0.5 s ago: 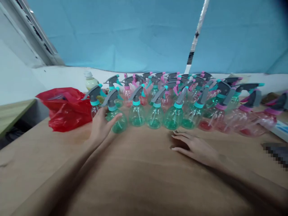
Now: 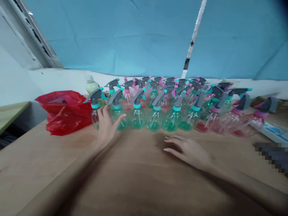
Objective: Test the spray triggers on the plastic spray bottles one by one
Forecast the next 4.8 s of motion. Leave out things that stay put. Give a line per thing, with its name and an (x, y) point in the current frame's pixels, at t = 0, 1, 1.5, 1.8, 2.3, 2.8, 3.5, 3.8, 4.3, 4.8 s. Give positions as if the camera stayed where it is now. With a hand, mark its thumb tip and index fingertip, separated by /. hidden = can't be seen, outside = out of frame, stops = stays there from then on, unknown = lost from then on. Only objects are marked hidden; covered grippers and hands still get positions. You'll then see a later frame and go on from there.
green spray bottle with grey trigger: (138, 112) (137, 111) (152, 126) (165, 138) (201, 150) (195, 145) (191, 142) (191, 142) (188, 142) (187, 142)
left hand: (125, 116)/(111, 104) (142, 114)/(134, 103) unknown
right hand: (168, 149)/(165, 143) (210, 171)/(201, 160) (204, 165)/(197, 148) (210, 171)/(201, 143) (208, 180)/(198, 143) (195, 174)/(186, 130) (195, 154)/(185, 141) (194, 154)/(184, 140) (194, 153)/(185, 137) (194, 153)/(185, 137)

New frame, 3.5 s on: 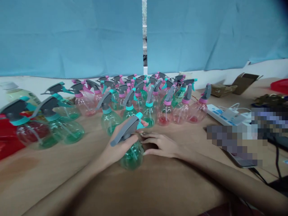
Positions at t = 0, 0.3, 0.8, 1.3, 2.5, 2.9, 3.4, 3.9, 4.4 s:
left hand: (137, 134)/(145, 121) (138, 134)/(146, 123) (136, 134)/(143, 127) (136, 132)/(140, 132) (137, 133)/(141, 127) (137, 132)/(141, 127) (140, 132)/(143, 123) stops
right hand: (146, 157)/(141, 143) (147, 156)/(141, 143) (147, 155)/(142, 139) (147, 155)/(142, 139) (148, 146)/(142, 139) stops

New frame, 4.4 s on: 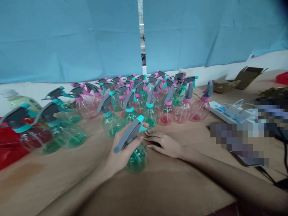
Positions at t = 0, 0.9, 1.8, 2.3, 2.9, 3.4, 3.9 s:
left hand: (142, 136)/(144, 128) (140, 135)/(143, 129) (140, 135)/(144, 129) (139, 136)/(144, 128) (139, 136)/(144, 125) (140, 136)/(145, 128) (139, 136)/(141, 137)

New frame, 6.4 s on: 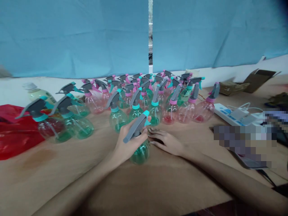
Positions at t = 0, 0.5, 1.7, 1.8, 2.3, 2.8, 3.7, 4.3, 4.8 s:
green spray bottle with grey trigger: (139, 143) (139, 143) (98, 124) (98, 123) (96, 121) stops
green spray bottle with grey trigger: (117, 116) (117, 116) (117, 116) (118, 118) (118, 119) (116, 134) (124, 164) (131, 149) (131, 146)
left hand: (145, 130)/(147, 126) (149, 134)/(145, 122) (96, 124)/(89, 119) (98, 123)/(90, 116) (94, 125)/(86, 115) (96, 158)/(93, 140) (129, 151)/(134, 137) (136, 138)/(138, 123) (134, 135)/(140, 123)
right hand: (153, 143)/(148, 136) (153, 143)/(148, 138) (114, 127)/(121, 111) (111, 125)/(121, 109) (107, 125)/(122, 112) (104, 145)/(118, 129) (111, 207)/(121, 150) (144, 173)/(138, 137) (146, 160)/(143, 135)

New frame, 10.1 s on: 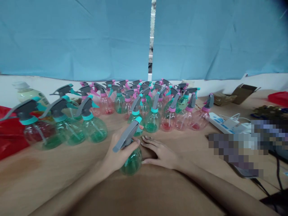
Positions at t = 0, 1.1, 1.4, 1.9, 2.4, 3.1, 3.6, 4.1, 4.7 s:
left hand: (138, 139)/(141, 129) (137, 139)/(140, 134) (137, 139)/(140, 131) (134, 141)/(141, 130) (133, 142)/(140, 127) (135, 141)/(140, 134) (137, 139)/(142, 126) (139, 138)/(142, 126) (139, 138)/(142, 126)

